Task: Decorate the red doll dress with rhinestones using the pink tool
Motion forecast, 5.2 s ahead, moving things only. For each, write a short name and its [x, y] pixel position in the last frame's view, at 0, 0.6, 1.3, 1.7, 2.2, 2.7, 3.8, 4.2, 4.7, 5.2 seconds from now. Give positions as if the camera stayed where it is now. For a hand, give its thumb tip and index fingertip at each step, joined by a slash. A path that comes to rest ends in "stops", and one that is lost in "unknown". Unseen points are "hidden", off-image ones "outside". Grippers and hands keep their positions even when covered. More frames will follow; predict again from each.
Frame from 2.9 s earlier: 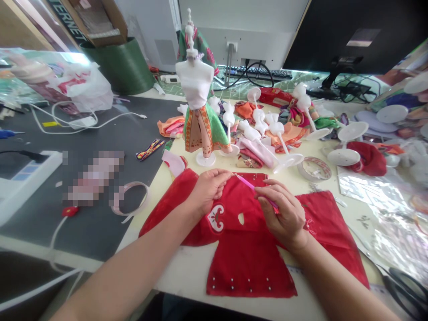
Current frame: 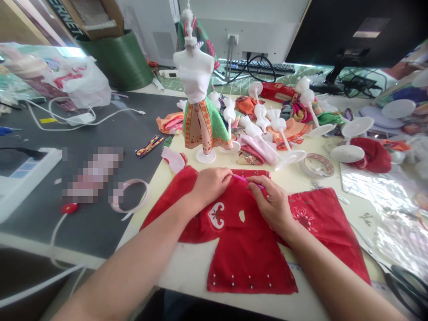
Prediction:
right hand: [251, 184]/[246, 181] [254, 182]/[249, 180] [254, 184]/[246, 177] [252, 187]/[243, 178] [254, 188]/[245, 177] [253, 192]/[244, 185] stops

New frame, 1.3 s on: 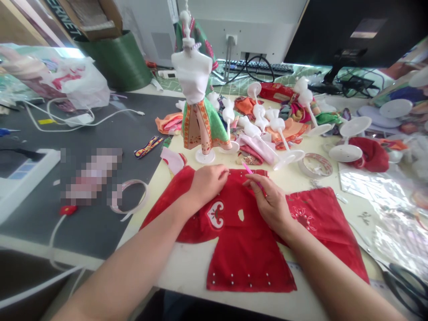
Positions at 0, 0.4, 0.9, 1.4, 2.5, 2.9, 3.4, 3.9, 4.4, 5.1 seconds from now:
pink rhinestone pen tool: [251, 175] [250, 176] [249, 175] [248, 183] [246, 183] [246, 184] [246, 183] [246, 182] [242, 179] [241, 181]
right hand: [252, 183]/[245, 177] [251, 186]/[242, 178] [253, 188]/[244, 177] [252, 192]/[243, 185] [252, 193]/[243, 185] [252, 193]/[244, 185] [252, 191]/[245, 185] [252, 192]/[245, 184] [248, 190]/[240, 182] [247, 189]/[239, 183]

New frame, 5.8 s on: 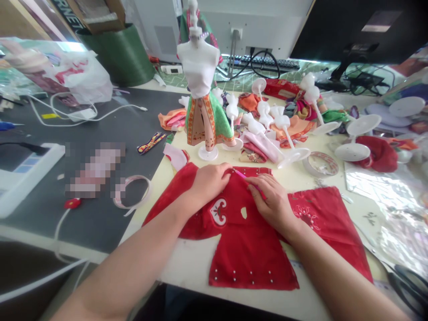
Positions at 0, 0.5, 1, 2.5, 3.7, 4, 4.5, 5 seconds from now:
pink rhinestone pen tool: [245, 178] [246, 178] [256, 178] [259, 178] [258, 177] [259, 176] [260, 177] [268, 177]
right hand: [251, 186]/[244, 181] [252, 186]/[244, 181] [260, 184]/[252, 179] [262, 184]/[254, 177] [262, 184]/[254, 177] [263, 184]/[256, 177] [263, 184]/[256, 176] [268, 183]/[263, 176]

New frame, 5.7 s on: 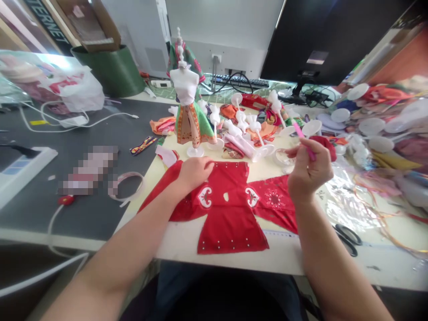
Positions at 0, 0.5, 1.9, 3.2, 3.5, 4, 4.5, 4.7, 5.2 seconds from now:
pink rhinestone pen tool: [304, 142] [380, 183] [427, 237] hidden [352, 214] [281, 200] [274, 207] [254, 218] [250, 218]
red doll dress: [229, 202] [229, 202] [229, 202] [222, 197] [216, 188] [218, 189] [220, 186] [222, 186] [217, 186]
left hand: [212, 163]/[212, 163] [217, 165]/[219, 162] [222, 192]/[223, 186] [205, 192]/[202, 195] [191, 178]/[192, 181] [206, 179]/[205, 177] [206, 167]/[205, 171] [214, 159]/[212, 163] [207, 175]/[203, 173]
right hand: [302, 149]/[301, 141] [372, 194]/[380, 181] [415, 250]/[426, 235] unknown

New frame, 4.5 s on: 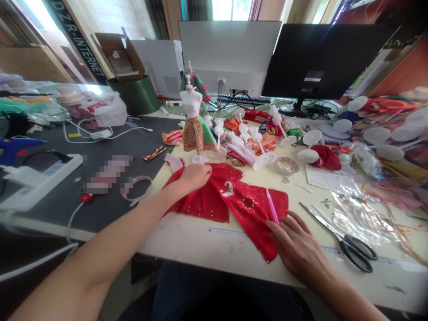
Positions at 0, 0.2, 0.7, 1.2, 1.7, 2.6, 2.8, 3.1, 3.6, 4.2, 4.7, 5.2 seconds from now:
pink rhinestone pen tool: [273, 210] [253, 221] [249, 221] [249, 222] [229, 222] [265, 188] [261, 188] [281, 176] [285, 173] [288, 175] [240, 169] [230, 178]
left hand: [209, 173]/[208, 177] [216, 165]/[215, 170] [209, 180]/[206, 178] [194, 170]/[193, 171] [217, 177]/[210, 174] [252, 208]/[250, 211] [251, 209]/[251, 209] [251, 209]/[250, 208] [251, 210]/[251, 212] [232, 184]/[241, 175] [225, 191]/[232, 170] [232, 195]/[237, 177]
right hand: [278, 235]/[265, 223] [263, 248]/[247, 238] [263, 245]/[246, 236] [261, 246]/[246, 237] [244, 244]/[231, 239] [267, 207]/[260, 201] [266, 204]/[257, 201] [281, 195]/[273, 190] [281, 197]/[278, 192] [287, 189]/[278, 177] [245, 189]/[236, 180] [236, 197]/[227, 190]

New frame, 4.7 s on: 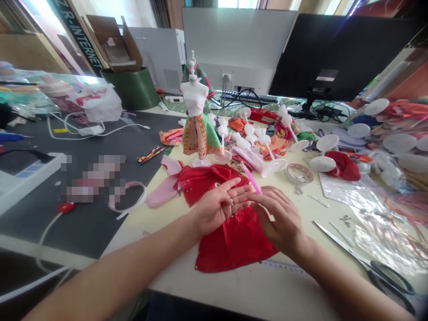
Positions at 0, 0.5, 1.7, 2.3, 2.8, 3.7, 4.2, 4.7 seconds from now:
pink rhinestone pen tool: [253, 182] [239, 191] [261, 191] [263, 188] [256, 192] [252, 191] [250, 192] [261, 189]
left hand: [233, 205]/[239, 178] [241, 211]/[245, 187] [246, 202]/[249, 210] [243, 208]/[249, 207] [251, 207]/[249, 211] [252, 206]/[248, 212] [251, 210]/[245, 215] [247, 204]/[243, 209]
right hand: [258, 206]/[249, 197] [246, 214]/[237, 208] [256, 208]/[258, 203] [259, 205]/[262, 200] [255, 209]/[252, 205] [255, 212]/[249, 207] [255, 213]/[248, 208] [262, 205]/[256, 199]

